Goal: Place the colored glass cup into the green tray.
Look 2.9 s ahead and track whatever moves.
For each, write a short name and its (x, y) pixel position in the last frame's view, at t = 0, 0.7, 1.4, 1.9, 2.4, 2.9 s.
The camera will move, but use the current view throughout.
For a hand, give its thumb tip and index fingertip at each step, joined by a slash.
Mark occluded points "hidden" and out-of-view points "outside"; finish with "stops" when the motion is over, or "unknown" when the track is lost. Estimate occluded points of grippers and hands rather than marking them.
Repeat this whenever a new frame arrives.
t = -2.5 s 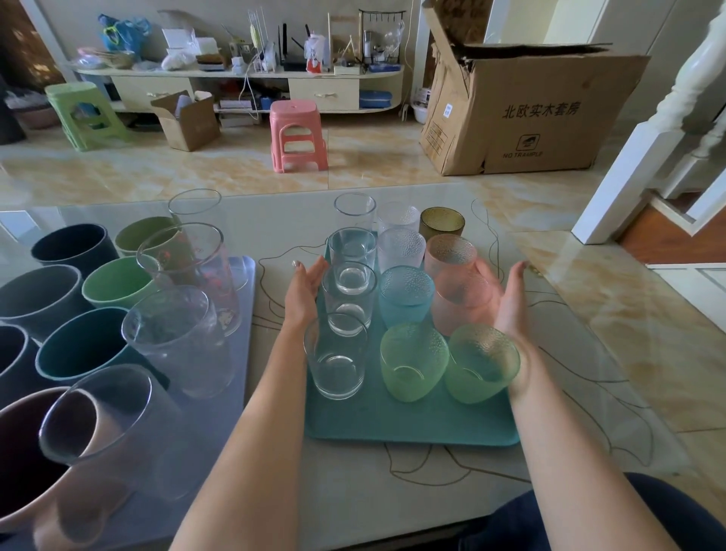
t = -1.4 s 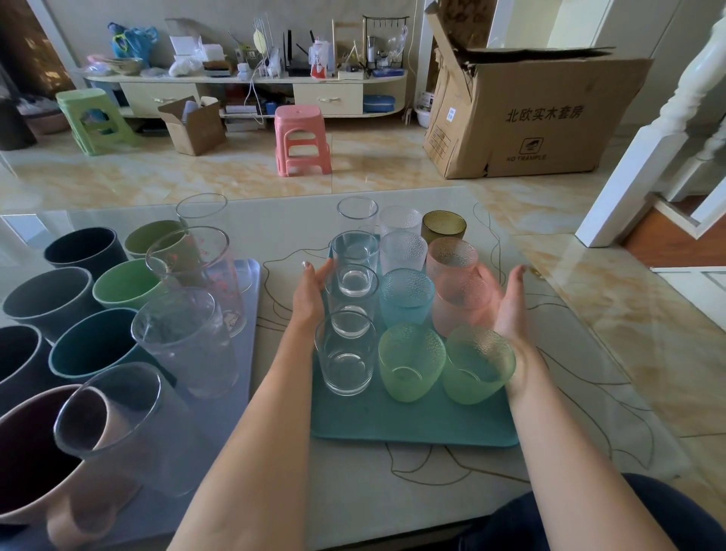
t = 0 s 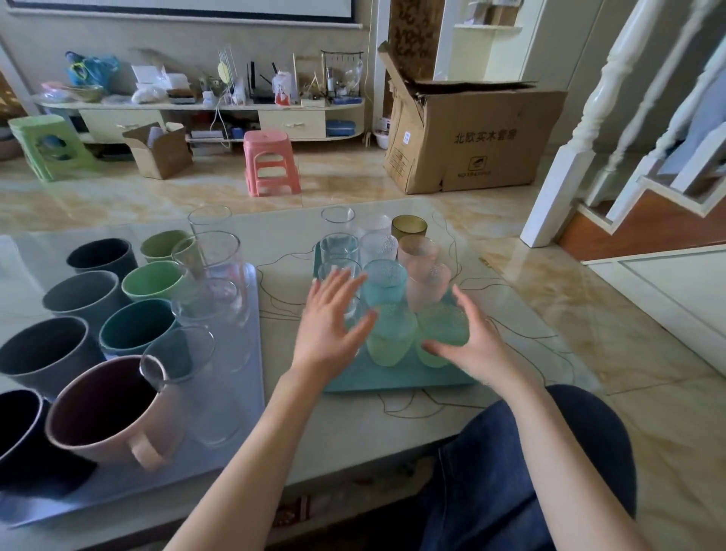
green textured glass cup: (441, 334) (437, 320) stops
left hand: (376, 304)/(367, 270) (392, 369)/(398, 340) (388, 340)/(392, 309) (292, 314)/(305, 310) (300, 316)/(313, 312) (311, 317)/(317, 309)
right hand: (418, 338)/(453, 282) (413, 332)/(453, 280) (415, 327)/(455, 279) (475, 329)/(470, 315) (480, 337)/(462, 318) (475, 323)/(463, 312)

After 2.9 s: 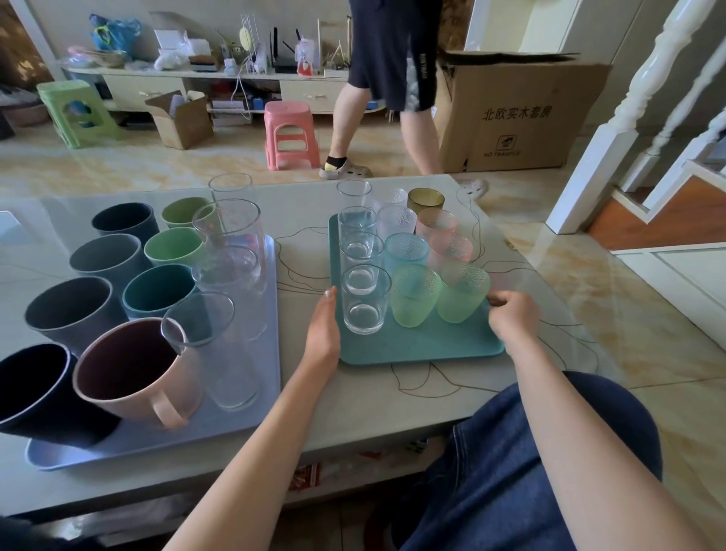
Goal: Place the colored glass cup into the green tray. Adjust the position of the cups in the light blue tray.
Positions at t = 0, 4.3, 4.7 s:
green tray: (415, 292) (424, 278) (424, 278)

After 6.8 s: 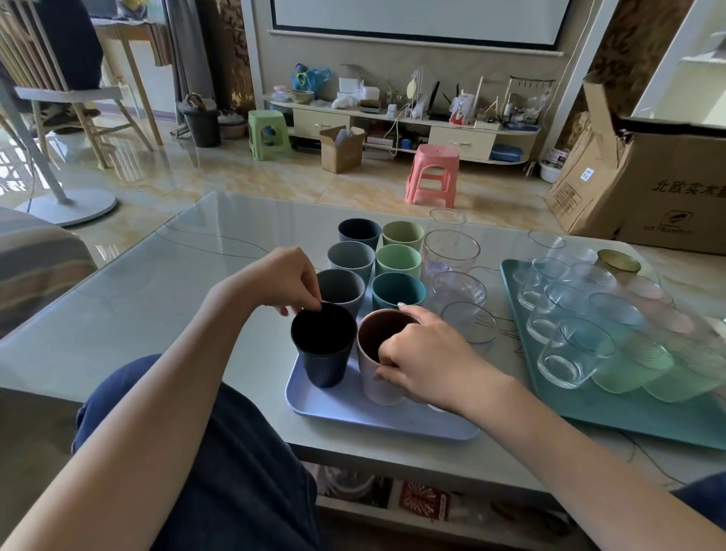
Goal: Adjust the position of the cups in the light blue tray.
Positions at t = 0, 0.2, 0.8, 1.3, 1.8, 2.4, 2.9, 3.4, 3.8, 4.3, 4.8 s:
left hand: (319, 305)/(318, 305) (318, 302)/(316, 302) (323, 314)/(315, 313) (326, 316)/(318, 315) (330, 317)/(320, 316) (326, 286)/(321, 291) (322, 282)/(322, 295) (320, 285)/(320, 297) (315, 285)/(320, 297) (324, 269)/(317, 294) (299, 318)/(300, 331)
right hand: (373, 357)/(385, 350) (371, 363)/(378, 351) (372, 365)/(386, 360) (372, 364)/(389, 361) (372, 364)/(388, 362) (367, 361)/(387, 362) (367, 360)/(389, 364) (370, 357)/(391, 366) (370, 358)/(389, 366) (435, 304)/(420, 308) (479, 369)/(491, 379)

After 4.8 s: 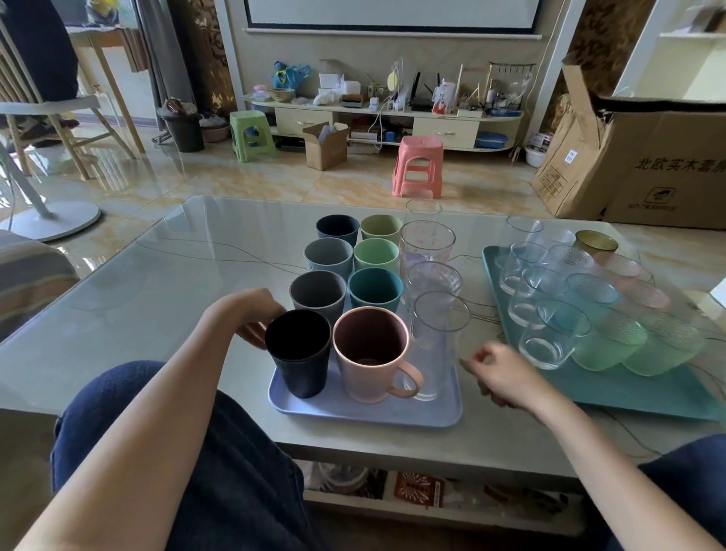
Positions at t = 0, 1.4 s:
light blue tray: (368, 335) (411, 312)
left hand: (279, 318)/(280, 330) (320, 313)/(318, 309)
right hand: (459, 356)/(472, 365) (494, 353)/(499, 376)

